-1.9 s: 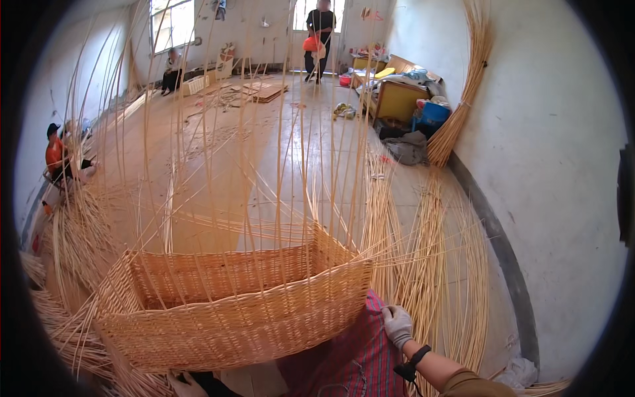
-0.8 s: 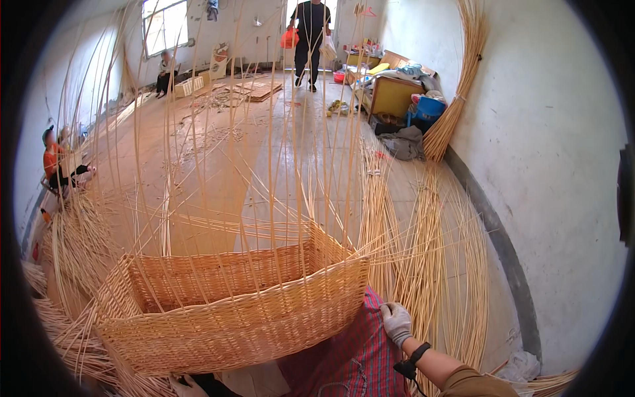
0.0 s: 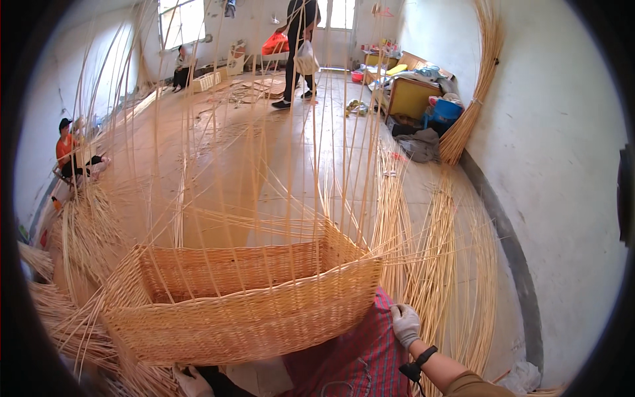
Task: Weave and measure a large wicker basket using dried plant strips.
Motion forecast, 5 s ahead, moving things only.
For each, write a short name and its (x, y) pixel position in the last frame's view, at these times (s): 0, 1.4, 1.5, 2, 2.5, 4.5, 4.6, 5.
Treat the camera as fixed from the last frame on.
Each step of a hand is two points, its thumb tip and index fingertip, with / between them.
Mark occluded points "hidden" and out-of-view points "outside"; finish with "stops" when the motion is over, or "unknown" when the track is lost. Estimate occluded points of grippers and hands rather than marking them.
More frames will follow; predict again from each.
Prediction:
large rectangular wicker basket: (243, 304) (243, 304) (243, 304) (243, 304) (243, 304) (214, 317) (213, 314) (217, 313)
left hand: (192, 368)/(175, 367) (193, 368)/(176, 364) (193, 368)/(174, 364) (194, 368)/(176, 364) (194, 368)/(177, 365) (127, 339)/(112, 328) stops
right hand: (393, 308)/(394, 309) (397, 306)/(398, 307) (396, 305)/(397, 306) (396, 304)/(397, 305) (396, 303)/(397, 304) (133, 334)/(137, 306) (118, 322)/(129, 293) (104, 270)/(139, 260)

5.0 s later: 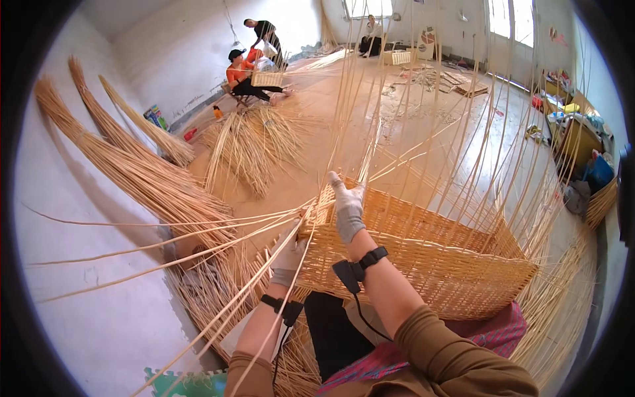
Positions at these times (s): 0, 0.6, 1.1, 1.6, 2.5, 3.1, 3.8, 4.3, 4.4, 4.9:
large rectangular wicker basket: (412, 254) (417, 256) (410, 256) (408, 259) (415, 261) (413, 259) (421, 261) (425, 268) stops
left hand: (304, 240)/(297, 223) (301, 237)/(299, 222) (307, 241)/(302, 224) (336, 215)/(335, 219) (362, 220)/(343, 217) (395, 225)/(386, 229) (435, 238)/(424, 242) (455, 231)/(448, 223) (470, 240)/(462, 238) (479, 261)/(488, 239)
right hand: (330, 174)/(360, 182) (348, 163)/(335, 162) (383, 212)/(369, 220) (405, 230)/(389, 234) (419, 237)/(413, 234) (434, 233)/(440, 226) (465, 230)/(474, 218) (489, 268)/(490, 264) (492, 256)/(496, 251) (514, 261)/(515, 258)

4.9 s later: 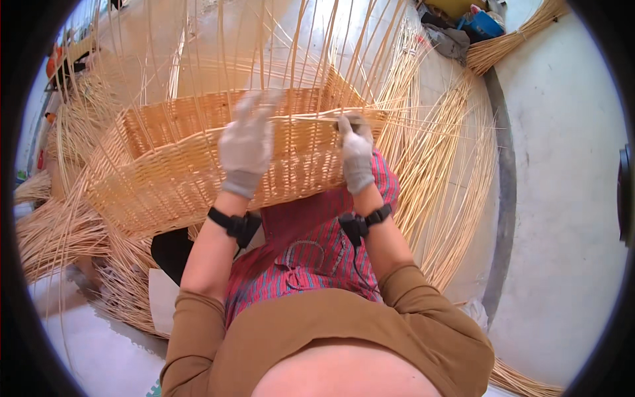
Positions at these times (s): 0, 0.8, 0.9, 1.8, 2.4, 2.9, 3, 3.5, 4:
large rectangular wicker basket: (236, 154) (189, 163) (173, 169) (158, 168) (121, 194) (143, 177) (153, 173) (154, 177) (163, 172)
left hand: (272, 128)/(270, 99) (147, 194)/(141, 188) (104, 208)/(103, 206) (76, 218)/(73, 215) (73, 227)/(74, 197) (89, 203)/(84, 184) (94, 201)/(88, 184) (97, 191)/(85, 179) (94, 181)/(84, 178)
right hand: (337, 113)/(338, 108) (312, 128)/(323, 108) (255, 155)/(252, 138) (84, 234)/(82, 227) (82, 284)/(87, 271) (100, 254)/(104, 249) (114, 203)/(117, 205) (147, 156)/(145, 154) (69, 126)/(59, 107)

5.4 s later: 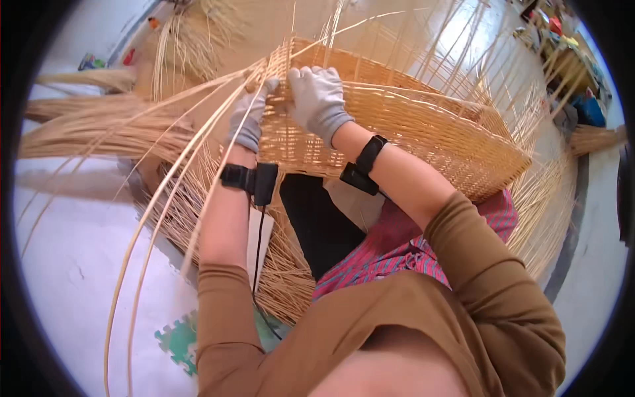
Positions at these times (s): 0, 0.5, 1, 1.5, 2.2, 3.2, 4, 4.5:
large rectangular wicker basket: (387, 121) (410, 128) (410, 125) (401, 120) (401, 116) (415, 118) (442, 124) (423, 134)
left hand: (273, 83)/(276, 84) (309, 84)/(304, 73) (332, 65)/(320, 73) (336, 73)/(321, 72) (330, 66)/(324, 76) (341, 74)/(322, 83) (340, 61)/(326, 66) (383, 81)/(371, 92)
right hand: (286, 103)/(298, 84) (309, 106)/(302, 85) (362, 123)/(362, 89) (361, 123)/(363, 95) (358, 125)/(357, 103) (362, 30)/outside (415, 100)/(414, 97) (419, 35)/(422, 12)

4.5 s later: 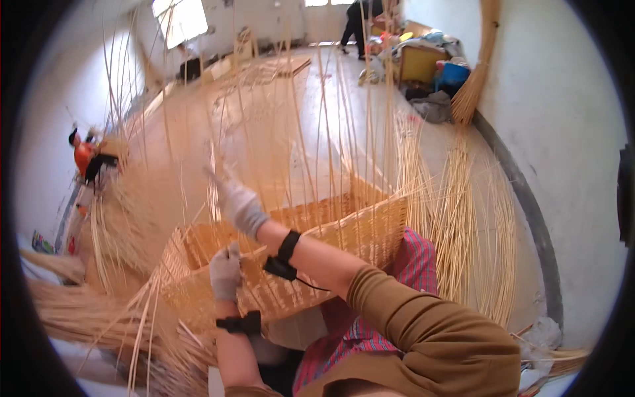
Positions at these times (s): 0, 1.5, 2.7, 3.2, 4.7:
large rectangular wicker basket: (290, 260) (298, 258) (261, 266) (260, 267) (251, 271)
left hand: (235, 244)/(236, 254) (320, 246)/(327, 218) (272, 259)/(270, 250) (173, 290)/(154, 283) (181, 271)/(173, 259)
right hand: (228, 202)/(218, 184) (337, 186)/(339, 173) (337, 227)/(332, 221) (153, 233)/(180, 232) (219, 263)/(216, 268)

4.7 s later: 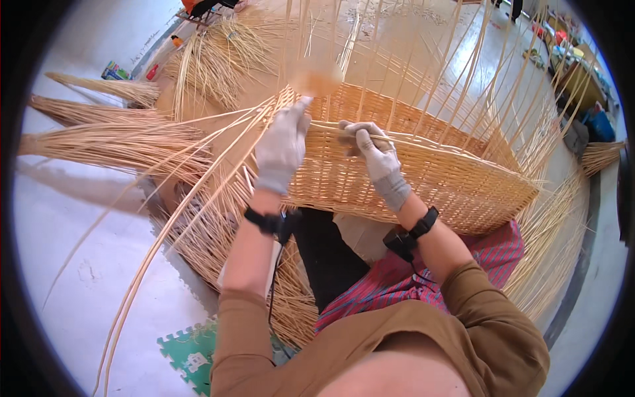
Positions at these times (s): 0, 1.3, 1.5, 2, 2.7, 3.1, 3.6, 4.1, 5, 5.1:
large rectangular wicker basket: (397, 161) (409, 161) (409, 160) (412, 162) (422, 164) (419, 161) (419, 159) (413, 159) (426, 165) (427, 166)
left hand: (307, 118)/(304, 100) (367, 114)/(357, 126) (371, 113)/(358, 120) (370, 119)/(360, 122) (408, 151)/(425, 123) (407, 148)/(420, 128) (449, 163)/(467, 143) (455, 165)/(471, 150) (475, 184)/(495, 162) (477, 182)/(497, 160)
right hand: (362, 131)/(353, 135) (415, 60)/(423, 34) (444, 116)/(446, 100) (390, 113)/(390, 109) (463, 91)/(478, 71) (442, 130)/(460, 102) (500, 168)/(496, 163) (515, 187)/(527, 175) (516, 152)/(525, 142) (517, 143)/(528, 128)

